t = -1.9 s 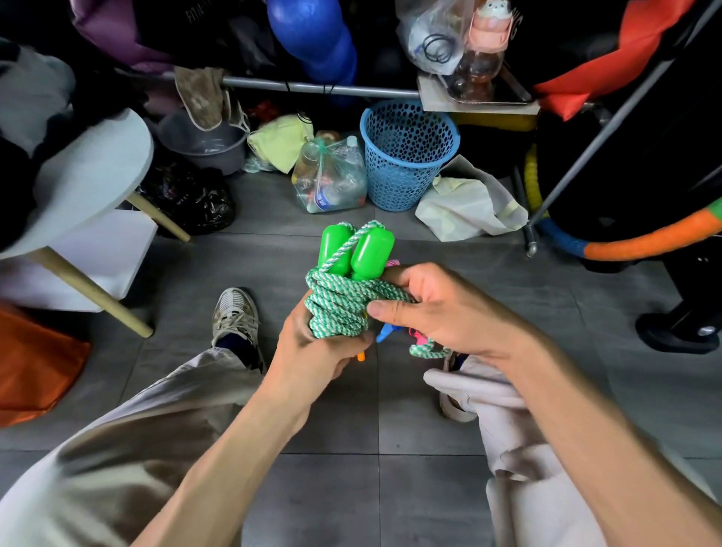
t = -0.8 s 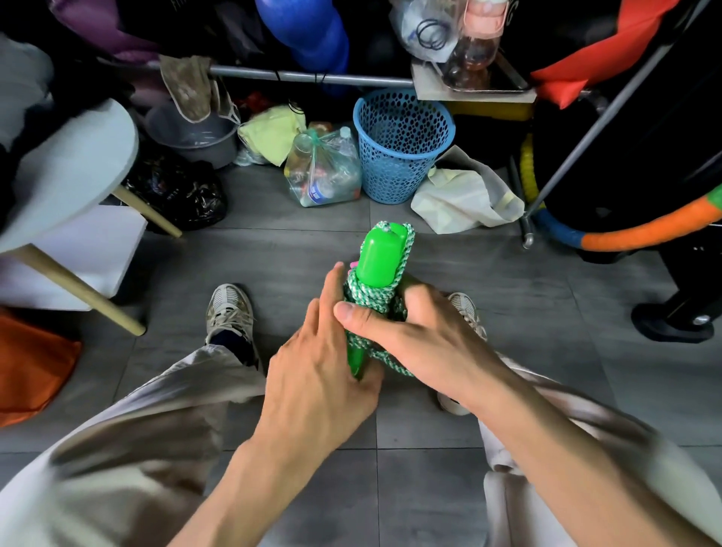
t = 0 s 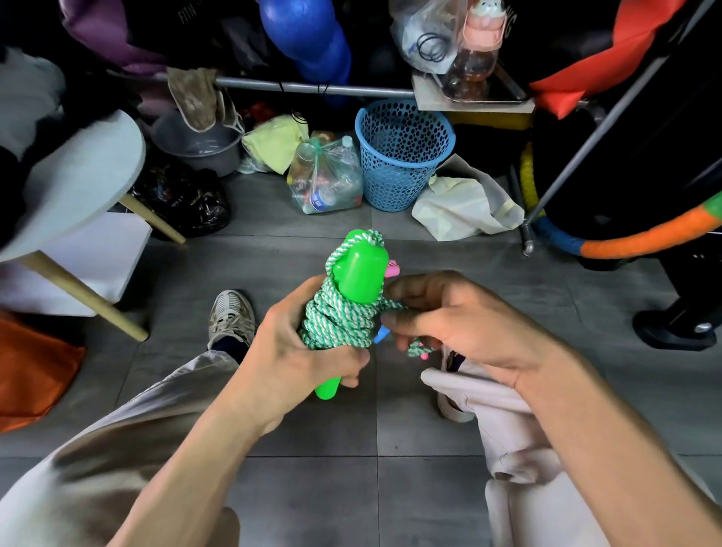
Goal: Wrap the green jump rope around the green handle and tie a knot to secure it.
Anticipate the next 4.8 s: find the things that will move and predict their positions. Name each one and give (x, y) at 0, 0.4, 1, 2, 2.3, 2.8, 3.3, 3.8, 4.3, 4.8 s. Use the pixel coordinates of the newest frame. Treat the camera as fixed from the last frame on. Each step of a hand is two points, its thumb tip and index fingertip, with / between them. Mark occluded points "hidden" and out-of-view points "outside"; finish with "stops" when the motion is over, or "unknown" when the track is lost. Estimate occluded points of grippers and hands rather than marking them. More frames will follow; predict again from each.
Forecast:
green jump rope with green-white cord: (342, 314) (311, 291) (308, 278) (340, 307) (328, 371) (331, 543) outside outside outside outside
left hand: (367, 361)/(365, 309) (344, 326)/(335, 295) (331, 305)/(318, 277) (368, 341)/(326, 261) (368, 409)/(325, 354) outside (336, 546)/(345, 532) outside/(344, 526) outside (360, 532)/(357, 525)
right hand: (377, 326)/(369, 316) (380, 290)/(398, 306) (374, 280)/(379, 304) (387, 286)/(363, 277) (371, 355)/(366, 342) (379, 513)/(374, 511) (353, 507)/(351, 502) (382, 491)/(371, 485) (400, 536)/(393, 529) (370, 537)/(376, 523)

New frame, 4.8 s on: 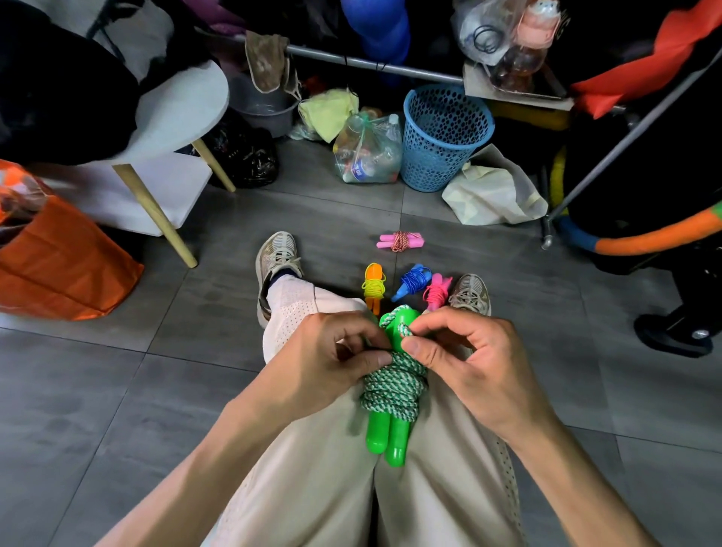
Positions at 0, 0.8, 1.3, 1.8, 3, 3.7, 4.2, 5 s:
green jump rope with green-white cord: (395, 385) (390, 391) (390, 390) (392, 395) (395, 395) (394, 393) (401, 389) (435, 333)
left hand: (390, 356)/(388, 352) (376, 348)/(381, 350) (385, 345)/(394, 344) (393, 351)/(390, 351) (399, 385)/(398, 374) (409, 398)/(398, 390) (400, 396)/(381, 389) (404, 352)/(387, 365)
right hand: (403, 341)/(408, 335) (405, 350)/(395, 352) (406, 363)/(400, 311) (406, 370)/(406, 343) (418, 372)/(420, 372) (417, 376)/(423, 387) (410, 390)/(426, 356) (399, 323)/(437, 271)

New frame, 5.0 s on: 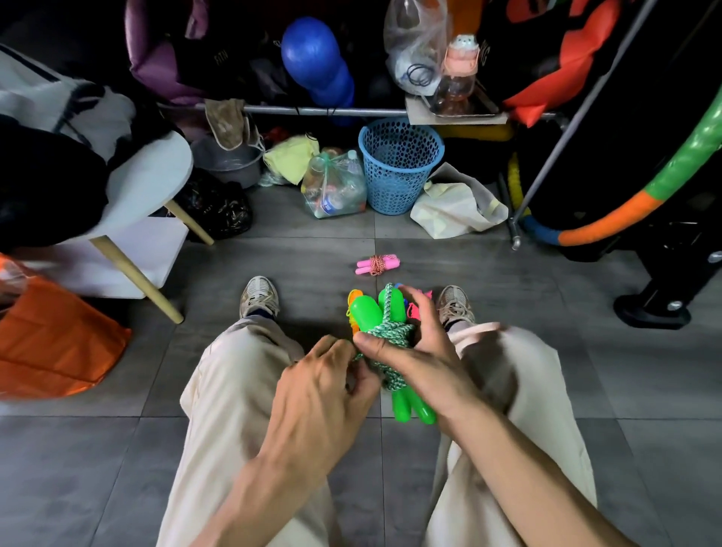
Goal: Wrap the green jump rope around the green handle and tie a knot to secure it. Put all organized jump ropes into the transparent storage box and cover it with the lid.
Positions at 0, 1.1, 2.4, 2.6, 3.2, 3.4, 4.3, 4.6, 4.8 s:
green jump rope with green-white cord: (389, 344) (384, 353) (402, 297) (398, 300) (372, 313) (361, 302) (352, 304) (343, 310) (343, 308)
orange jump rope with yellow cord: (354, 305) (354, 305) (361, 305) (366, 309) (353, 298) (352, 293) (340, 293) (331, 295) (330, 295)
blue jump rope: (389, 298) (389, 298) (389, 298) (389, 298) (389, 298) (389, 298) (389, 298) (389, 298) (384, 312)
pink jump rope with hot pink cord: (417, 308) (417, 308) (417, 308) (417, 308) (417, 308) (417, 308) (390, 240) (373, 245) (375, 269)
light pink jump rope with red-white cord: (377, 265) (377, 265) (377, 265) (377, 265) (377, 265) (377, 265) (377, 265) (375, 264) (381, 285)
left hand: (364, 366)/(350, 380) (346, 374)/(345, 393) (368, 303)/(355, 284) (374, 314)/(359, 293) (354, 296)/(357, 305) (352, 286)/(363, 288) (339, 292)/(343, 303) (329, 296)/(333, 303) (328, 295)/(330, 302)
right hand: (352, 339)/(387, 287) (370, 337)/(373, 324) (389, 287)/(406, 298) (391, 296)/(400, 297) (370, 307)/(371, 301) (375, 305)/(369, 307) (397, 245)/(400, 243) (378, 241)/(381, 242) (381, 264)/(385, 268)

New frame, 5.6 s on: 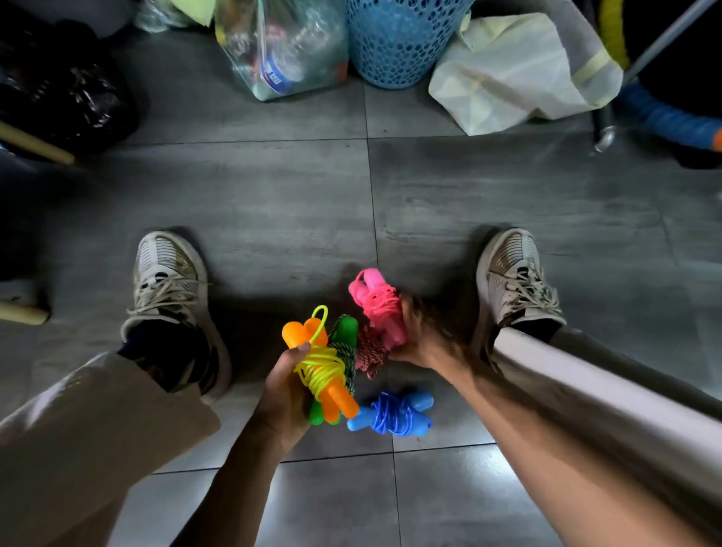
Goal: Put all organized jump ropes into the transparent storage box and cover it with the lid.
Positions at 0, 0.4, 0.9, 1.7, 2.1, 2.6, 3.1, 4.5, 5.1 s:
green jump rope with green-white cord: (343, 361) (334, 373) (326, 390) (337, 373) (352, 378) (354, 403) (343, 401) hidden hidden
orange jump rope with yellow cord: (320, 369) (312, 385) (326, 389) (344, 375) (357, 378) (361, 376) (353, 367) hidden hidden
blue jump rope: (393, 414) (393, 414) (393, 414) (394, 376) (403, 386) (397, 391) (391, 397) hidden hidden
pink jump rope with hot pink cord: (380, 305) (366, 309) (447, 357) (422, 354) (409, 347) (396, 336) (394, 326) hidden hidden
light pink jump rope with red-white cord: (371, 351) (371, 359) (371, 359) (371, 359) (382, 330) (365, 310) (355, 298) hidden hidden
left hand: (319, 348)/(323, 363) (316, 365)/(318, 366) (333, 378)/(336, 369) (350, 365)/(347, 351) (359, 369)/(356, 342) (367, 366)/(364, 347) (357, 350)/(354, 323) unknown
right hand: (378, 351)/(399, 313) (347, 328)/(381, 304) (416, 369)/(431, 369) (406, 354)/(404, 337) (390, 361)/(396, 334) (373, 353)/(378, 330) (369, 340)/(371, 318) unknown

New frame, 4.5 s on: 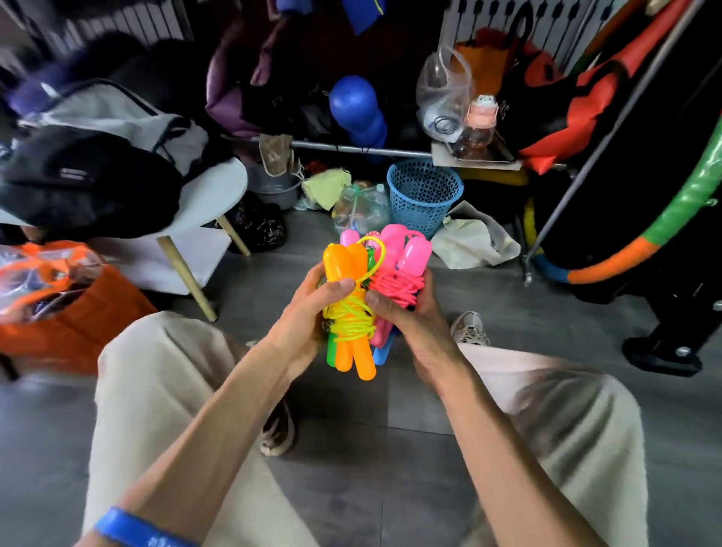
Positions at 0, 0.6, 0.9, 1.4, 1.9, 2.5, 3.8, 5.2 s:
green jump rope with green-white cord: (332, 345) (244, 404) (266, 321) (304, 182) outside hidden hidden outside
orange jump rope with yellow cord: (350, 314) (302, 341) (304, 319) (309, 238) (172, 26) hidden outside outside
blue jump rope: (382, 348) (348, 377) (339, 347) (332, 247) (211, 10) hidden hidden outside
pink jump rope with hot pink cord: (397, 282) (346, 306) (343, 285) (334, 219) (236, 11) hidden outside outside
light pink jump rope with red-white cord: (354, 240) (309, 264) (311, 255) (314, 202) outside outside outside outside
left hand: (351, 290)/(354, 270) (307, 310)/(320, 290) (307, 299)/(317, 286) (311, 227)/(316, 236) (182, 13)/(211, 79) unknown
right hand: (365, 303)/(386, 271) (322, 321)/(352, 280) (320, 311)/(346, 282) (316, 236)/(335, 225) (196, 30)/(251, 68) unknown

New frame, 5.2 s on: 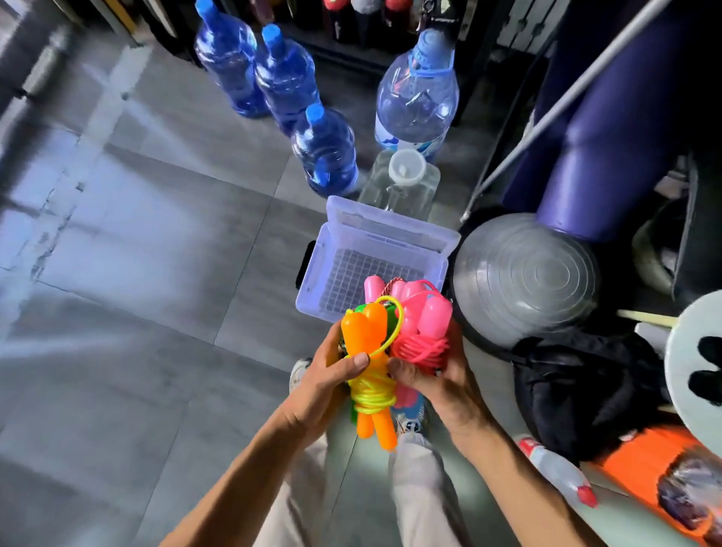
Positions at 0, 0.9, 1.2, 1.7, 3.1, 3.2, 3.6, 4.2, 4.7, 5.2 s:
green jump rope with green-white cord: (388, 319) (355, 310) (357, 307) (350, 308) stops
orange jump rope with yellow cord: (371, 379) (361, 290) (361, 280) (367, 302) stops
blue jump rope: (411, 407) (378, 309) (381, 304) (390, 309) stops
pink jump rope with hot pink cord: (421, 342) (378, 289) (378, 286) (381, 297) stops
light pink jump rope with red-white cord: (382, 289) hidden hidden (366, 300) stops
transparent storage box lid: (389, 240) (389, 240) (389, 240) (389, 240) (389, 243) (391, 233) (390, 234) (389, 255) (400, 244) (375, 223)
left hand: (375, 354)/(374, 321) (366, 282)/(375, 283) (361, 272)/(364, 272) (374, 285)/(376, 280) (334, 242)/(326, 227) (338, 236)/(327, 220) (334, 231)/(335, 235) (332, 254)/(331, 247) (337, 243)/(333, 238) (309, 220)/(301, 216)
right hand: (387, 360)/(409, 302) (368, 287)/(375, 282) (372, 280)/(377, 281) (416, 247)/(420, 234) (429, 255)/(439, 249) (431, 260)/(439, 255) (434, 267)/(439, 263) (450, 289)/(455, 291) (461, 269)/(472, 258) (428, 223)/(441, 206)

